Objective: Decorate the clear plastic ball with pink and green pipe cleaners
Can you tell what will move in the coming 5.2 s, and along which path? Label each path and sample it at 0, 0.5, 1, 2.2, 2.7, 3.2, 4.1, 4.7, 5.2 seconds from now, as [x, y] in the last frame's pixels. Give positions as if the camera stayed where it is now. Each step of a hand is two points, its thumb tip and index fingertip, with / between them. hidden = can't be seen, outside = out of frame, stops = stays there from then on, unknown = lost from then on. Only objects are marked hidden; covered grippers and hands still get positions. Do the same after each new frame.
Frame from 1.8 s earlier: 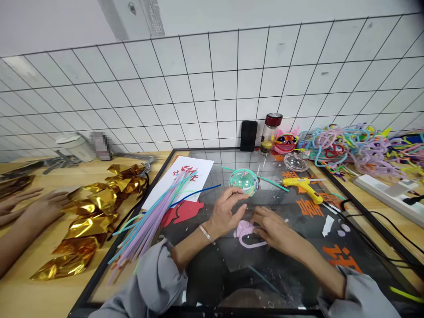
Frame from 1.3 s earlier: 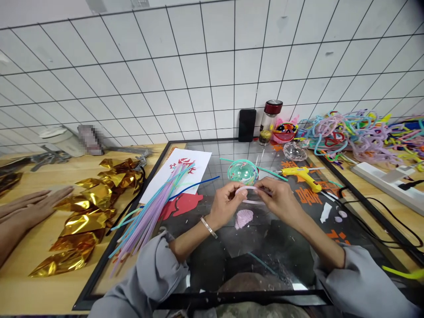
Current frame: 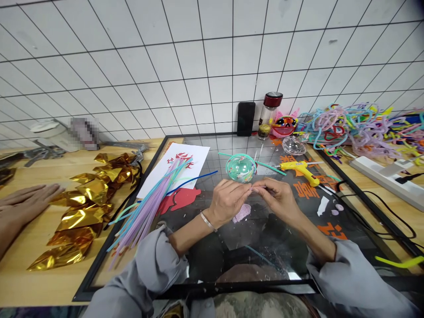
pink pipe cleaner: [252, 186] [257, 183] [254, 190] [240, 182] [235, 177] [231, 180] [238, 182] [241, 179] [241, 178]
left hand: [250, 193]/[252, 190] [247, 190]/[250, 188] [246, 192]/[250, 190] [229, 181]/[227, 180] [238, 183]/[239, 180] [248, 189]/[247, 192] [233, 182]/[230, 183] [228, 179]/[227, 178] [230, 175]/[226, 172]
right hand: [253, 189]/[251, 192] [257, 188]/[251, 185] [257, 186]/[266, 199] [259, 184]/[257, 186] [257, 184]/[257, 188] [253, 189]/[252, 193] [259, 183]/[256, 187] [259, 179]/[257, 181] [258, 180]/[255, 180]

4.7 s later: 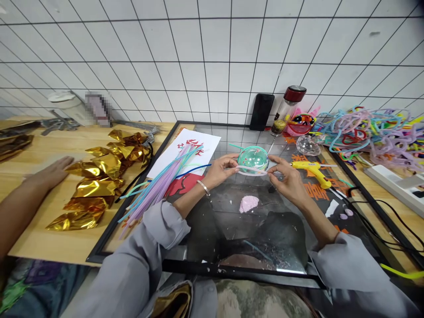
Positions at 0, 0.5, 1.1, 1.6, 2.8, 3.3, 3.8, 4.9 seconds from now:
pink pipe cleaner: [252, 171] [252, 170] [252, 171] [251, 171] [247, 173] [261, 177] [261, 178] [261, 182]
left hand: [239, 170]/[237, 170] [240, 167]/[236, 164] [240, 166]/[237, 163] [239, 166]/[236, 165] [237, 170]/[236, 160] [259, 184]/[261, 182] [255, 179]/[254, 182] [260, 182]/[256, 184]
right hand: [270, 174]/[268, 176] [269, 175]/[266, 175] [268, 174]/[266, 175] [270, 173]/[264, 174] [269, 174]/[265, 176] [267, 181]/[263, 182] [270, 179]/[266, 179] [268, 180]/[266, 186]

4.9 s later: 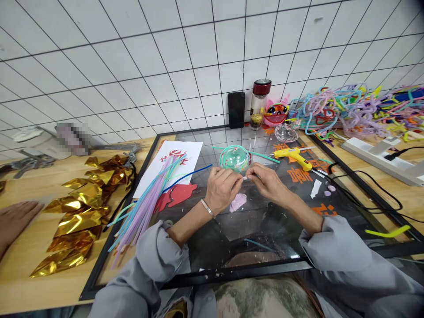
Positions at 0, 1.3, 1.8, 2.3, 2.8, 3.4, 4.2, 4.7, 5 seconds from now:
pink pipe cleaner: [244, 178] [233, 191] [234, 196] [233, 196] [233, 193] [233, 168] stops
left hand: [242, 179]/[240, 181] [249, 193]/[243, 190] [245, 193]/[240, 196] [246, 190]/[241, 196] [244, 187]/[241, 192] [217, 170]/[216, 170] [220, 166]/[222, 160] stops
right hand: [249, 175]/[249, 181] [247, 177]/[249, 183] [246, 182]/[248, 189] [246, 183]/[247, 190] [247, 181]/[246, 186] [253, 167]/[254, 170] [251, 164]/[253, 165] stops

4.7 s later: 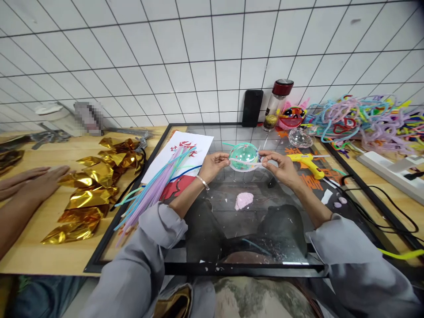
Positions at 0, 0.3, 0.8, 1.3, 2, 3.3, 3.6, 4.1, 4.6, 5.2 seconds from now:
pink pipe cleaner: [244, 164] [244, 164] [242, 164] [243, 165] [256, 178] [248, 180] [248, 181] [249, 171] [246, 164] [246, 165]
left hand: [232, 163]/[230, 158] [232, 163]/[229, 158] [231, 163]/[229, 158] [231, 164]/[230, 158] [254, 182]/[254, 182] [254, 181]/[252, 186] [253, 181]/[253, 185] [239, 170]/[239, 172] [224, 165]/[228, 163] [230, 153]/[230, 161]
right hand: [262, 164]/[263, 165] [262, 165]/[261, 166] [259, 163]/[259, 164] [260, 164]/[260, 166] [259, 178]/[258, 184] [258, 179]/[254, 182] [257, 180]/[255, 183] [270, 166]/[269, 170] [266, 166]/[268, 169] [267, 170]/[270, 174]

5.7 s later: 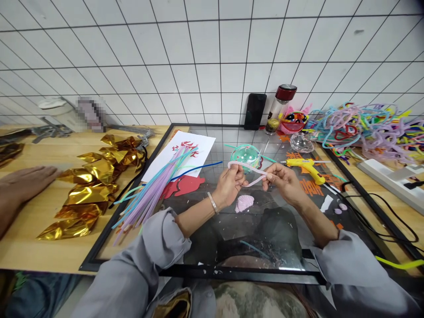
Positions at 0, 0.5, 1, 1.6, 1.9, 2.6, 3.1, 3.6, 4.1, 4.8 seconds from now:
pink pipe cleaner: [248, 172] [249, 175] [249, 170] [246, 164] stops
left hand: [238, 157]/[240, 172] [242, 168]/[238, 170] [234, 170]/[230, 168] [231, 164]/[233, 156] [232, 165]/[234, 157] [231, 163]/[233, 157] [228, 162]/[230, 156] [230, 161]/[229, 156] [231, 163]/[230, 157] [232, 163]/[230, 160]
right hand: [265, 175]/[265, 180] [267, 173]/[269, 177] [270, 170]/[271, 173] [265, 162]/[267, 165] [264, 161]/[267, 164] [264, 162]/[265, 164] [259, 163]/[262, 166] stops

